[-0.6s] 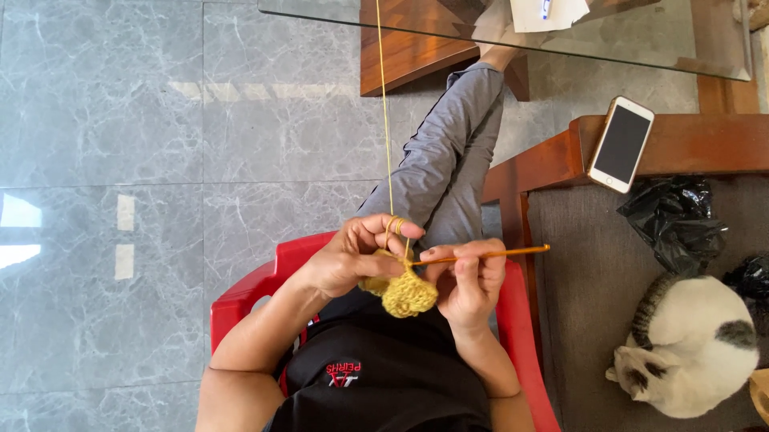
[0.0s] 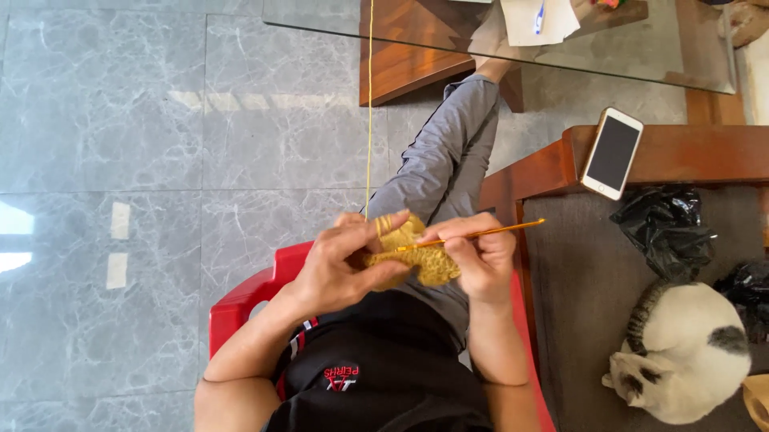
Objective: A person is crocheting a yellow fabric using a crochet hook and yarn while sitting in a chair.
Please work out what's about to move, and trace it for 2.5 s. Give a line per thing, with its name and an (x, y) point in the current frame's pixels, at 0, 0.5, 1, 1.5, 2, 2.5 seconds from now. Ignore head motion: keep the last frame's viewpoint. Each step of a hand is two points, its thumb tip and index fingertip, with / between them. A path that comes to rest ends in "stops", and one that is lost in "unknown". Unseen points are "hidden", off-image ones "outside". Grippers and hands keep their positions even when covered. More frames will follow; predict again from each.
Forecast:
orange crochet hook: (471, 235) (438, 273) (470, 233) (469, 231) (464, 246) (463, 243)
yellow crocheted fabric: (415, 254) (397, 274) (401, 268) (405, 278) stops
left hand: (404, 266)/(401, 217) (421, 260)/(416, 204) (408, 260)/(411, 225) (409, 265)/(413, 230) (409, 271)/(416, 219) (406, 268)/(416, 227)
right hand: (447, 244)/(442, 237) (422, 252)/(419, 249) (464, 232)/(453, 232) (461, 232)/(451, 232) (446, 242)/(443, 243) (445, 244)/(439, 241)

